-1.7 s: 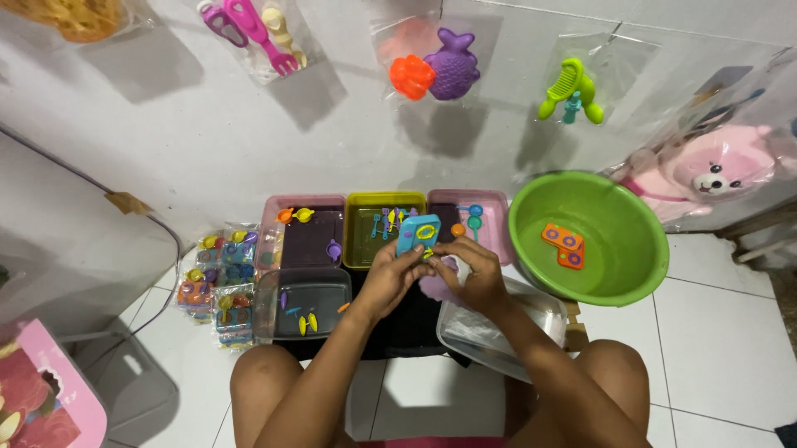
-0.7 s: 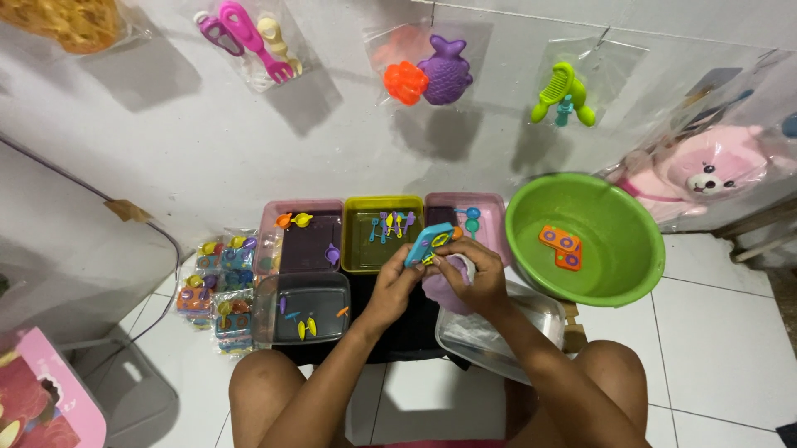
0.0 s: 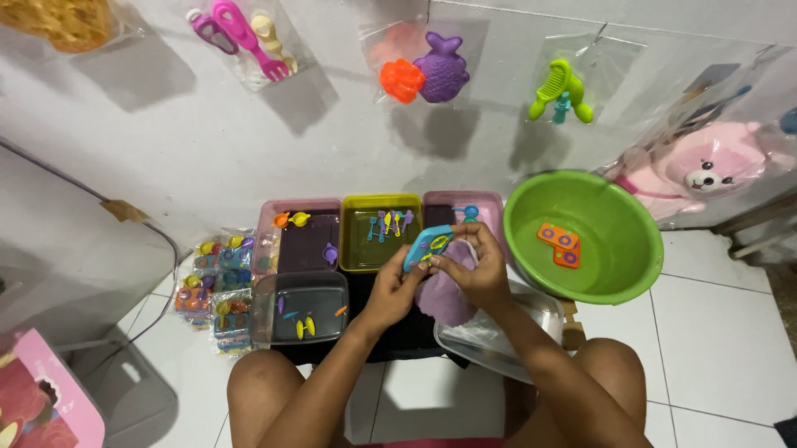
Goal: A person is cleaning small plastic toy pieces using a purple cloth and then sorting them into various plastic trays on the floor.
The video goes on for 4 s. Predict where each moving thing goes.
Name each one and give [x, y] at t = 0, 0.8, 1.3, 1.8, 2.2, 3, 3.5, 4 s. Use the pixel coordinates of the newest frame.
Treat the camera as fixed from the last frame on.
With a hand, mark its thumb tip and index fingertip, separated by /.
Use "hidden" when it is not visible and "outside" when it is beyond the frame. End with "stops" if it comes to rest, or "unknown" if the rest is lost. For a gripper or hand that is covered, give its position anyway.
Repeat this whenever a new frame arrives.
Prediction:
blue toy stove with yellow burners: [428, 246] [422, 244] [397, 246] [406, 247] [386, 239] [408, 258] [399, 265] [400, 263]
purple and white cloth: [447, 289] [443, 294] [453, 279] [421, 223] [415, 241] [419, 257] [422, 247] [419, 243]
left hand: [429, 265]/[436, 254] [423, 259]/[426, 243] [417, 255]/[406, 241] [419, 257]/[411, 246] [409, 247]/[385, 225] [418, 271]/[414, 248] [412, 267]/[409, 274] [410, 265]/[409, 268]
right hand: [428, 259]/[446, 232] [435, 261]/[436, 255] [466, 239]/[465, 258] [435, 255]/[426, 247] [423, 264]/[421, 241] [422, 267]/[411, 243] [416, 274]/[402, 251] [415, 271]/[400, 250]

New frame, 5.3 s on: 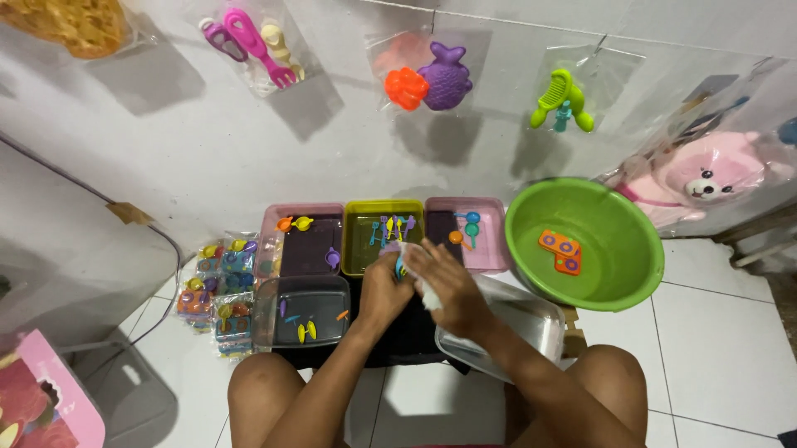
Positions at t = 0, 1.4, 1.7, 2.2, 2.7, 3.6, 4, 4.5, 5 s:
blue toy stove with yellow burners: [400, 268] hidden [409, 266] [403, 260] [385, 240] [409, 315] [396, 317] stops
purple and white cloth: [417, 270] [421, 252] [422, 249] [420, 251] [411, 276] [448, 264] [403, 266] [372, 237] [382, 237]
teal toy frying pan: [472, 230] [472, 230] [472, 230] [472, 230] [472, 230] [472, 230] [472, 230] [472, 230] [447, 215]
left hand: [417, 267]/[409, 266] [414, 272]/[411, 264] [407, 257]/[413, 250] [399, 252]/[407, 249] [381, 242]/[385, 238] [419, 274]/[419, 288] [386, 253]/[403, 258] [339, 237]/[354, 227] [358, 240]/[370, 227]
right hand: [415, 282]/[402, 259] [407, 287]/[393, 261] [418, 272]/[408, 244] [420, 274]/[406, 249] [411, 288]/[398, 268] [478, 231]/[475, 237] [480, 220]/[482, 212] [477, 246]/[484, 249] [466, 218]/[465, 214]

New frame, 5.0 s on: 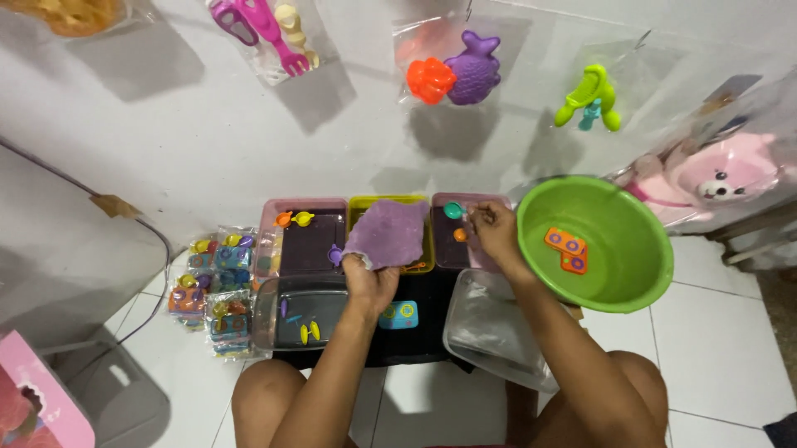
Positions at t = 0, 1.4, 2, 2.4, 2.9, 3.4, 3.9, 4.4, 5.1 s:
purple and white cloth: [387, 234] [440, 274] [442, 296] [448, 364] [450, 344] [445, 358] [460, 386] [430, 340] [357, 316]
teal toy frying pan: [453, 210] hidden hidden hidden hidden hidden hidden hidden [421, 287]
left hand: [362, 236]/[375, 222] [424, 271]/[441, 259] [425, 290]/[445, 276] [427, 358]/[450, 343] [424, 355]/[448, 332] [432, 361]/[442, 344] [448, 408]/[462, 372] [421, 350]/[414, 323] [320, 336]/[340, 302]
right hand: [473, 214]/[472, 210] [456, 270]/[450, 265] [456, 290]/[450, 285] [457, 347]/[448, 340] [456, 347]/[449, 344] [467, 368]/[454, 357] [467, 374]/[462, 374] [444, 364]/[437, 367] [434, 286]/[435, 290]

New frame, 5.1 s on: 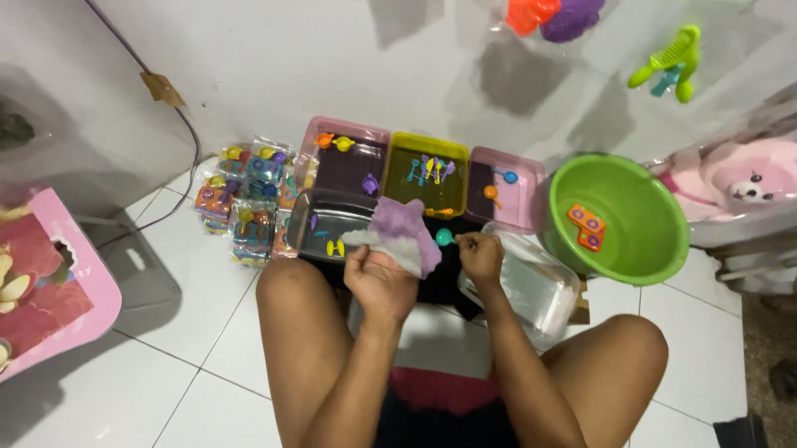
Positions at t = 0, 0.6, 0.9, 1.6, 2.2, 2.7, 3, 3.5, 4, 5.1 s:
purple and white cloth: [397, 236] [442, 270] [453, 281] [424, 256] [442, 285] [447, 279] [455, 280] [458, 282] [459, 295] [459, 296]
bunch of purple toy utensils: [438, 168] [438, 168] [432, 163] [471, 191] [469, 271] [470, 272] [477, 278] [477, 280] [471, 281] [469, 287]
left hand: [361, 245]/[381, 221] [345, 210]/[368, 193] [316, 232]/[334, 218] [396, 252]/[411, 244] [421, 277]/[431, 270] [443, 281]/[451, 284] [461, 291]/[455, 273] [467, 301]/[459, 273] [461, 288]/[458, 281] [473, 297]/[466, 292]
right hand: [461, 235]/[461, 239] [439, 176]/[437, 173] [436, 176]/[435, 172] [492, 200]/[498, 193] [486, 282]/[493, 277] [467, 294]/[474, 288] [473, 303]/[477, 290] [473, 305]/[475, 291] [474, 301]/[474, 295] [475, 307]/[472, 301]

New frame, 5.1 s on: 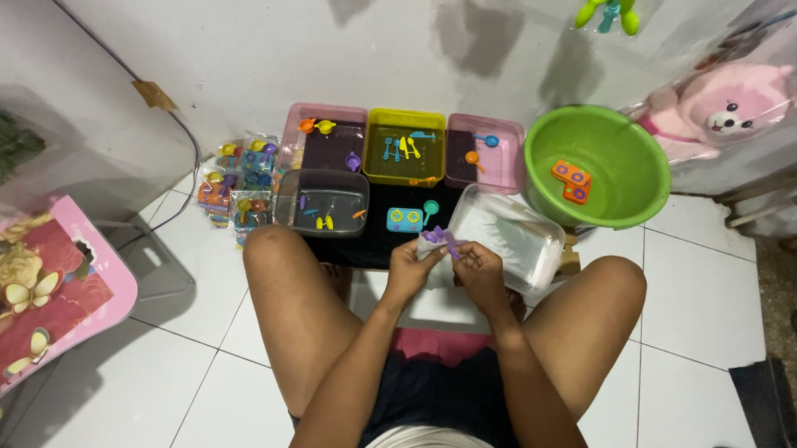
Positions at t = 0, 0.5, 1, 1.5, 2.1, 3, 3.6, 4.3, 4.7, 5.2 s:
purple and white cloth: [435, 249] [440, 243] [438, 249] [417, 236] [439, 252] [438, 261] [440, 256] [443, 262] [444, 265] [444, 258]
bunch of purple toy utensils: [448, 243] [446, 243] [446, 244] [459, 234] [459, 250] [465, 248] [453, 237] [465, 250] [464, 245] [466, 252]
left hand: [448, 248]/[442, 245] [440, 246]/[438, 240] [438, 242]/[439, 248] [392, 230]/[408, 222] [446, 247]/[441, 251] [441, 245]/[438, 238] [449, 252]/[439, 244] [449, 256]/[444, 243] [459, 261]/[449, 250] [454, 263]/[447, 244]
right hand: [455, 261]/[452, 255] [454, 253]/[451, 258] [451, 256]/[448, 260] [478, 239]/[474, 239] [443, 251]/[449, 247] [455, 250]/[454, 237] [460, 251]/[459, 233] [464, 247]/[467, 232] stops

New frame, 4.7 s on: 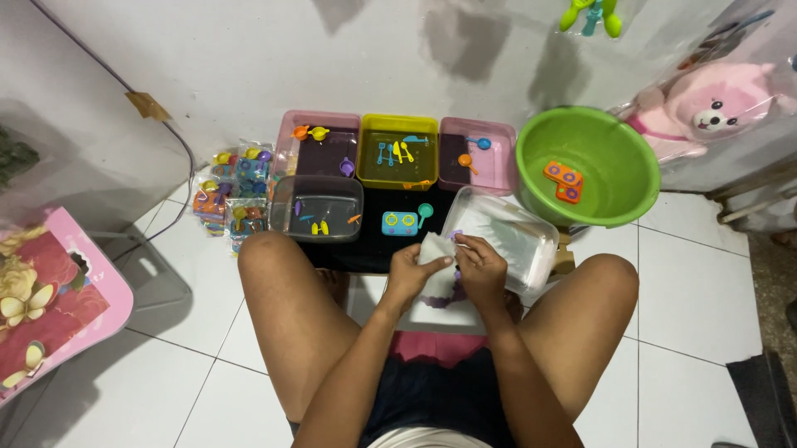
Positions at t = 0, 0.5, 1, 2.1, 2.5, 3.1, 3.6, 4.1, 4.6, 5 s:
purple and white cloth: [437, 269] [437, 262] [424, 256] [242, 138] [232, 150] [221, 144] [270, 145] [355, 155] [422, 208] [436, 207]
bunch of purple toy utensils: [457, 249] [459, 255] [445, 245] [390, 206] stops
yellow toy teapot: [319, 133] [319, 133] [319, 133] [319, 133] [319, 133] [342, 133] [390, 142] [395, 147] [450, 190] [458, 197]
left hand: [451, 265]/[442, 254] [447, 267]/[440, 248] [413, 258]/[420, 235] [193, 151]/[210, 134] [192, 166]/[197, 150] [180, 156]/[188, 143] [236, 148]/[241, 137] [308, 140]/[346, 130] [423, 185]/[425, 170] [425, 179]/[439, 181]
right hand: [455, 250]/[457, 236] [457, 248]/[461, 233] [450, 249]/[459, 227] [407, 195]/[407, 193] [333, 142]/[331, 136] [326, 136]/[324, 126] [373, 139]/[378, 123] [373, 154]/[380, 130] [432, 196]/[441, 172] [447, 202]/[449, 179]

